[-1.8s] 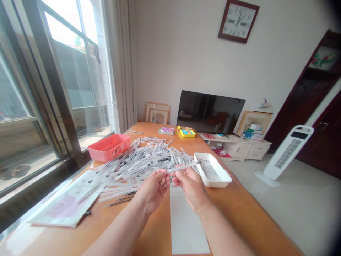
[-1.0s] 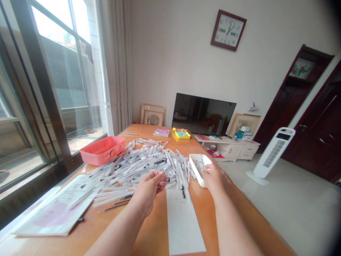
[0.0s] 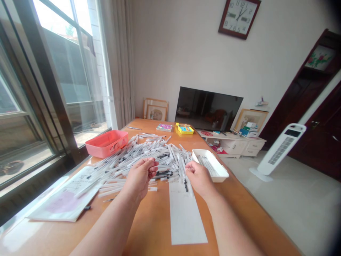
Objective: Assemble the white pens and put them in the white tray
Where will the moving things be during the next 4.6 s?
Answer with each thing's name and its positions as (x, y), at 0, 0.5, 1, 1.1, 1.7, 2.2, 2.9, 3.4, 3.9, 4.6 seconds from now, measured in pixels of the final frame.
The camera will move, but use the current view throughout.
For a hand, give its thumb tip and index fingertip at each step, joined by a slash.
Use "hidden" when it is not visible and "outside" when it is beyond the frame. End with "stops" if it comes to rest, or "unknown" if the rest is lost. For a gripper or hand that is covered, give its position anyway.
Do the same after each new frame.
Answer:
black ink refill: hidden hidden hidden hidden hidden (166, 174) (169, 170) (174, 165) (177, 165) (177, 163)
left hand: (156, 159)/(155, 161) (151, 158)/(149, 159) (149, 177)/(153, 176) (150, 178)/(153, 176) (153, 178)/(155, 177) (156, 174)/(157, 177) (159, 171)/(162, 175) (150, 162)/(149, 161) (143, 179)/(148, 177) (156, 163)/(154, 160)
right hand: (188, 170)/(186, 170) (179, 179)/(175, 177) (179, 178)/(176, 177) (178, 178)/(176, 177) (175, 177)/(174, 179) (175, 175)/(174, 179) (178, 168)/(176, 169) (188, 161)/(189, 165) (191, 161)/(192, 165) (192, 160)/(192, 165)

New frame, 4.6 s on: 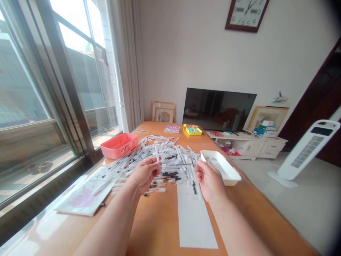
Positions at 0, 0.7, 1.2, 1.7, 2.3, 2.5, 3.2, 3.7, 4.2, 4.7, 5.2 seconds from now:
white pen barrel: (157, 155) (161, 167) (164, 169) (169, 169) (170, 171) stops
small pen tip: hidden hidden hidden hidden hidden hidden (193, 185) (186, 170) (185, 172) (184, 172) hidden
left hand: (163, 164)/(162, 161) (163, 165)/(161, 163) (166, 167)/(164, 165) (175, 171)/(172, 169) (171, 169)/(171, 169) (172, 169)/(171, 169) (171, 169)/(171, 169) (173, 170)/(173, 170) stops
right hand: (199, 162)/(199, 166) (200, 161)/(199, 165) (198, 161)/(198, 166) (182, 171)/(179, 164) (196, 172)/(192, 171) (199, 181)/(198, 181) (195, 188)/(197, 187) (187, 172)/(187, 171) (186, 173)/(188, 173) (185, 174)/(187, 173) (185, 171)/(186, 177)

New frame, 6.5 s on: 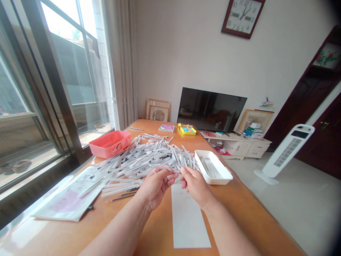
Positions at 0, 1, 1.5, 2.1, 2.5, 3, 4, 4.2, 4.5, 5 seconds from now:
white pen barrel: (168, 169) (169, 168) (170, 169) (181, 163) (192, 161) (193, 160) (182, 166) (182, 166) (176, 168) (169, 171)
left hand: (173, 170)/(170, 169) (173, 168)/(170, 168) (175, 169)/(173, 169) (172, 173)/(170, 170) (172, 181)/(174, 184) (172, 186)/(175, 186) (163, 166)/(162, 163) (164, 167)/(164, 163) (162, 165)/(161, 162) (162, 162)/(161, 160)
right hand: (183, 167)/(182, 180) (183, 166)/(183, 178) (184, 167)/(184, 177) (198, 161)/(199, 168) (205, 160)/(207, 168) (205, 160)/(206, 168) (198, 164)/(198, 166) (196, 164)/(197, 167) (189, 170)/(188, 169) (174, 177)/(173, 178)

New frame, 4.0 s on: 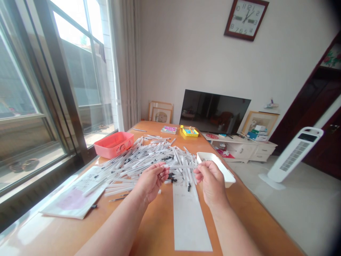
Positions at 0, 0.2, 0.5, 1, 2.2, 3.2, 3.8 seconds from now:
white pen barrel: (184, 167) (183, 167) (178, 170) (170, 172) (178, 161) (211, 159) (209, 168)
left hand: (165, 168)/(164, 164) (166, 168)/(166, 164) (164, 166)/(163, 163) (164, 163)/(164, 161) (159, 161)/(158, 161) (175, 170)/(173, 174) (171, 166)/(168, 171)
right hand: (200, 166)/(200, 168) (198, 166)/(198, 168) (191, 172)/(190, 171) (176, 178)/(175, 179) (186, 169)/(181, 172) (213, 168)/(214, 163) (216, 172)/(213, 170)

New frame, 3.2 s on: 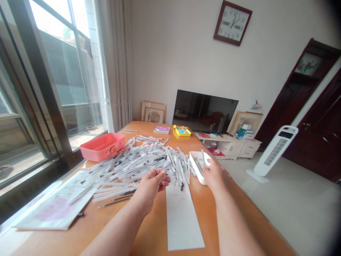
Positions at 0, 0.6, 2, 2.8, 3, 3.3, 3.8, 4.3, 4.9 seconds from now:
white pen barrel: (203, 158) (201, 167) hidden hidden hidden hidden hidden hidden hidden
left hand: (167, 170)/(165, 175) (163, 167)/(161, 172) (161, 165)/(159, 170) (161, 165)/(158, 169) (160, 165)/(158, 169) (158, 163)/(156, 168) (146, 159)/(144, 160) (142, 157)/(139, 160) (147, 159)/(145, 162)

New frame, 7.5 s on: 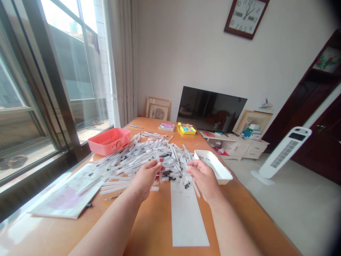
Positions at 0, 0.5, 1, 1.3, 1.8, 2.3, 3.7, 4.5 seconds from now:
white pen barrel: (159, 168) (169, 169) (169, 172) (171, 175) (172, 175) (172, 176) stops
black ink refill: (185, 164) (190, 160) (192, 163) (186, 168) hidden hidden hidden hidden
left hand: (165, 163)/(165, 160) (170, 175)/(173, 174) (168, 179)/(172, 178) (169, 182)/(172, 184) (174, 181)/(176, 185) (174, 180)/(176, 183) (177, 179)/(178, 185) (177, 181)/(178, 187)
right hand: (190, 168)/(189, 166) (208, 158)/(207, 156) (208, 158)/(207, 159) (202, 160)/(201, 160) (183, 170)/(180, 172) (190, 180)/(187, 178) (185, 173)/(184, 171) (184, 175)/(181, 174)

